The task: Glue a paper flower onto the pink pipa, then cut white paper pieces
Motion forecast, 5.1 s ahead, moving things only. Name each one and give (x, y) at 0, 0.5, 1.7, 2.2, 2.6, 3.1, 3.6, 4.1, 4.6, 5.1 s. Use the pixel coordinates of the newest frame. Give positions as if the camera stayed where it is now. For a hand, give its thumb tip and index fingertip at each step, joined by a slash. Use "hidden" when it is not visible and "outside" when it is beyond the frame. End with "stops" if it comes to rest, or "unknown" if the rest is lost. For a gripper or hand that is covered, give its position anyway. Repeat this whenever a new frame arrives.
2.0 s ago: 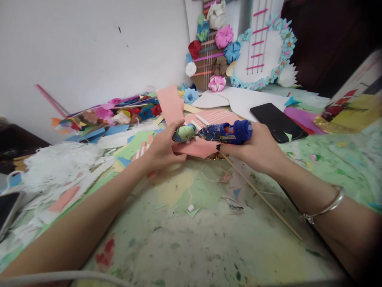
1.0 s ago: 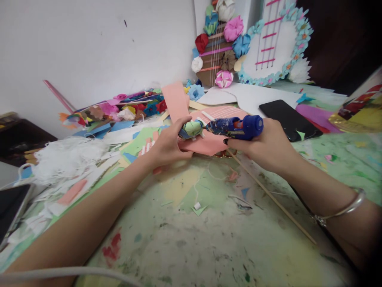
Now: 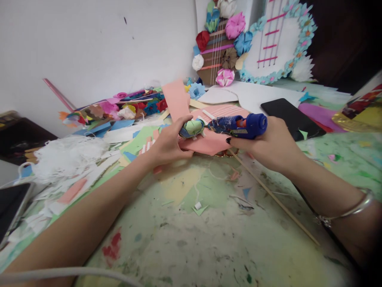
blue hot glue gun: (244, 126) (243, 126) (241, 127) (277, 109) (278, 104) (287, 102) (287, 99) (287, 98) (297, 91) (326, 79)
pink paper pipa: (208, 136) (208, 136) (208, 136) (207, 133) (207, 134) (206, 133) (206, 133) (206, 133) (206, 133) (204, 128)
green and blue paper flower: (193, 128) (193, 128) (193, 128) (193, 133) (197, 136) (203, 142) (202, 140) (200, 141) (200, 142) (191, 126)
left hand: (189, 149)/(197, 118) (189, 149)/(197, 119) (188, 150)/(198, 120) (189, 151)/(199, 126) (192, 152)/(205, 133) (196, 154)/(208, 148) (193, 152)/(208, 141) (192, 151)/(208, 133) (192, 151)/(209, 136) (189, 140)/(197, 113)
right hand: (233, 141)/(245, 144) (233, 141)/(245, 144) (231, 142)/(242, 143) (250, 127)/(253, 121) (255, 111)/(257, 120) (260, 109)/(265, 119) (262, 111)/(267, 117) (269, 106)/(267, 114) (282, 100)/(279, 114) (315, 88)/(298, 118)

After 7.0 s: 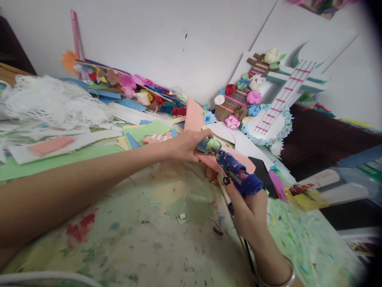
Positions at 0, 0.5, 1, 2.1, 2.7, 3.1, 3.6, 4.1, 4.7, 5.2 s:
blue hot glue gun: (239, 174) (240, 174) (239, 174) (275, 177) (285, 178) (288, 178) (317, 181) hidden (339, 257) outside
pink paper pipa: (210, 155) (210, 155) (210, 155) (213, 158) (210, 159) (210, 159) (210, 159) (211, 159) (209, 157) (210, 126)
green and blue paper flower: (211, 145) (211, 146) (211, 147) (209, 151) (205, 167) (205, 165) (204, 164) (204, 163) (201, 158) (185, 122)
left hand: (202, 158)/(213, 145) (201, 158)/(213, 145) (200, 158)/(212, 146) (196, 160)/(214, 149) (196, 168)/(205, 173) (195, 167)/(205, 172) (186, 166)/(210, 151) (195, 164)/(199, 169) (192, 157)/(195, 156) (197, 99)/(193, 107)
right hand: (227, 183)/(224, 177) (227, 183)/(224, 177) (226, 182)/(224, 177) (271, 181)/(255, 183) (285, 181)/(267, 183) (285, 182)/(268, 183) (316, 189)/(290, 190) outside (325, 253)/(331, 264) (262, 152)/(271, 137)

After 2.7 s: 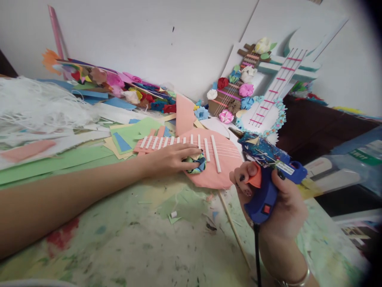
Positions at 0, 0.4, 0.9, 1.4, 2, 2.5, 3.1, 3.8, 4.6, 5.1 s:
blue hot glue gun: (269, 167) (271, 167) (298, 168) outside (330, 242) (374, 269) stops
pink paper pipa: (202, 155) (202, 155) (202, 155) (203, 154) (202, 152) (198, 120) (189, 120) (189, 121) (193, 124) (193, 124)
green and blue paper flower: (196, 163) (196, 161) (194, 160) (194, 159) (193, 154) (168, 117) (167, 97) (168, 99) (177, 108) (178, 107)
left hand: (187, 165)/(197, 169) (186, 164)/(197, 168) (177, 163)/(200, 146) (185, 161)/(190, 166) (183, 154)/(186, 153) (177, 90)/(177, 101) (158, 96)/(169, 80) (165, 102)/(170, 83) unknown
right hand: (273, 171)/(255, 175) (273, 172)/(256, 174) (303, 177)/(277, 180) outside (320, 240)/(326, 251) (252, 144)/(261, 128) (215, 141)/(214, 138) (216, 141)/(215, 138) (215, 145)/(216, 140) (215, 145)/(217, 140)

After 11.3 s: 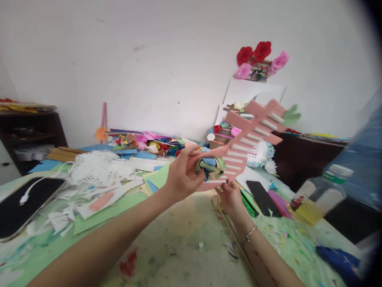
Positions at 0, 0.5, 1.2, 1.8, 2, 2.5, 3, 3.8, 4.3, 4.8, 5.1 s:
pink paper pipa: (232, 159) (203, 163) (203, 163) (202, 153) (200, 153) (197, 161) (197, 166) (196, 169) stops
green and blue paper flower: (209, 167) (188, 152) (187, 152) (178, 150) (176, 151) (176, 157) (177, 160) stops
left hand: (202, 170)/(201, 148) (183, 153)/(177, 142) (183, 155)/(178, 142) (177, 152)/(174, 140) (175, 152)/(174, 140) (179, 159)/(178, 147) (178, 158)/(179, 152) (180, 162)/(181, 155) stops
right hand: (223, 183)/(227, 176) (225, 178)/(225, 173) (225, 178)/(224, 173) (229, 180)/(228, 177) (226, 182)/(225, 178) (222, 186)/(222, 176) (217, 189)/(218, 177) (211, 192)/(212, 181) stops

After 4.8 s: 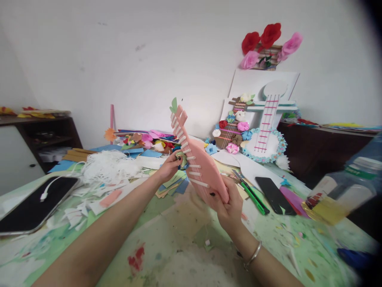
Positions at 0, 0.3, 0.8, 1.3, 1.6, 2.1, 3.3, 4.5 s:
pink paper pipa: (200, 166) (200, 166) (200, 166) (201, 165) (201, 164) (207, 171) (198, 190) (199, 191)
green and blue paper flower: (181, 160) (181, 160) (181, 160) (182, 160) (182, 160) (190, 155) (189, 176) (190, 174)
left hand: (184, 159)/(185, 151) (184, 159)/(185, 151) (184, 159)/(185, 152) (184, 160)/(185, 150) (184, 160)/(184, 148) (180, 149)/(183, 151) (185, 182)/(184, 178) (186, 175)/(183, 173)
right hand: (215, 191)/(216, 178) (215, 192)/(215, 179) (215, 192)/(215, 179) (217, 187)/(217, 177) (219, 185)/(219, 176) (233, 173)/(234, 171) (191, 176)/(188, 170) (193, 177)/(187, 172)

